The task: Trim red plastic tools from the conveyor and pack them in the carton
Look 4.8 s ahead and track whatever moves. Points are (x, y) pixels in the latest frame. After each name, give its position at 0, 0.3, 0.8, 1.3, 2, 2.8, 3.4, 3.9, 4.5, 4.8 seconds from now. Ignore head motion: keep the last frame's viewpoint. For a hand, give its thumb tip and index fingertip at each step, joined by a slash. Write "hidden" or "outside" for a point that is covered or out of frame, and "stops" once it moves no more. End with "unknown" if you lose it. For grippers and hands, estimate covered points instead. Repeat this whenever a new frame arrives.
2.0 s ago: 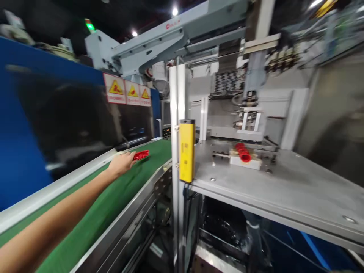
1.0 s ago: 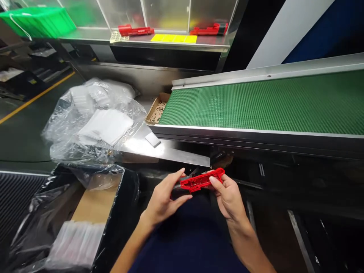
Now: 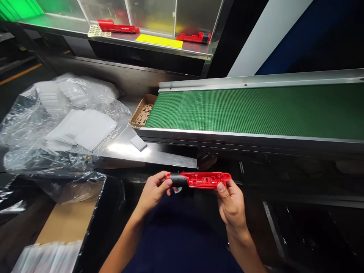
red and black plastic tool housing: (199, 180) (184, 189) (170, 204) (171, 212) (173, 208) (150, 213) (103, 226) (122, 221) (131, 225) (130, 224)
left hand: (174, 177)/(176, 180) (167, 163)/(179, 160) (172, 172)/(193, 175) (181, 177)/(194, 205) (182, 180)/(190, 207) (152, 192)/(174, 187) (97, 197)/(119, 207) (128, 196)/(144, 197) (139, 194)/(152, 201) (138, 191)/(150, 201)
right hand: (215, 183)/(210, 178) (193, 204)/(189, 197) (190, 193)/(187, 172) (185, 195)/(183, 196) (188, 184)/(185, 187) (185, 179)/(184, 182) (115, 158)/(115, 154) (142, 198)/(140, 198) (152, 197)/(153, 199) (149, 194)/(148, 195)

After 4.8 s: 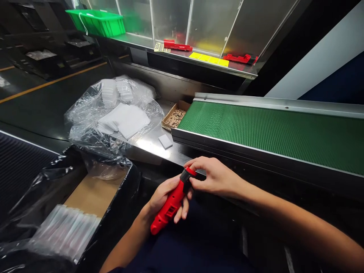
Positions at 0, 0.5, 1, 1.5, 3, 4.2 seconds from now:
red and black plastic tool housing: (173, 202) (175, 203) (178, 203) (179, 203) (181, 205) (181, 197)
left hand: (181, 177)/(191, 188) (183, 181)/(193, 191) (187, 181)/(196, 191) (186, 181)/(197, 199) (188, 182)/(199, 206) (186, 175)/(196, 193)
right hand: (191, 182)/(189, 182) (193, 188)/(194, 190) (196, 185)/(195, 187) (198, 190)/(197, 192) (200, 194)/(197, 189) (201, 184)/(199, 173)

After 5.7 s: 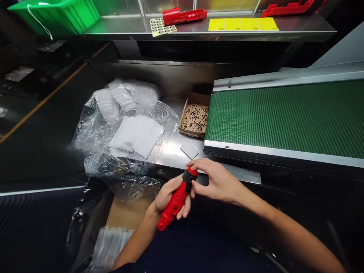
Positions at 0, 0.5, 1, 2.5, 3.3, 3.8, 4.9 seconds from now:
red and black plastic tool housing: (177, 199) (174, 200) (172, 202) (157, 187) (160, 165) (171, 168) (184, 173)
white sponge block: (189, 150) (189, 150) (189, 150) (188, 152) (203, 195) (205, 186) (217, 169)
left hand: (183, 177)/(192, 193) (184, 179)/(192, 200) (183, 181)/(191, 205) (155, 162)/(166, 169) (154, 163)/(148, 154) (167, 175)/(160, 168) (182, 167)/(194, 163)
right hand: (194, 183)/(189, 178) (191, 187)/(194, 190) (188, 190)/(197, 194) (189, 162)/(188, 153) (206, 213)/(194, 187) (198, 200)/(187, 173) (198, 178)/(205, 155)

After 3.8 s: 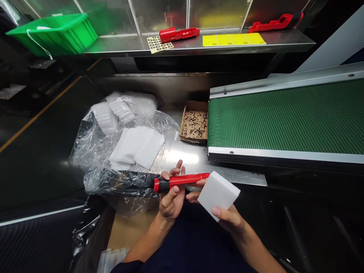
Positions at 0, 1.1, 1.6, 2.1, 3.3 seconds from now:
red and black plastic tool housing: (182, 180) (194, 183) (200, 187) (194, 184) (191, 183)
white sponge block: (218, 196) (227, 177) (217, 174) (229, 181) (202, 182)
left hand: (179, 188)/(170, 181) (192, 178)/(203, 172) (195, 184)/(201, 173) (193, 180)/(203, 186) (188, 181)/(196, 185)
right hand: (215, 212)/(199, 184) (211, 189)/(214, 163) (199, 185)/(218, 158) (226, 187)/(232, 164) (203, 188)/(196, 178)

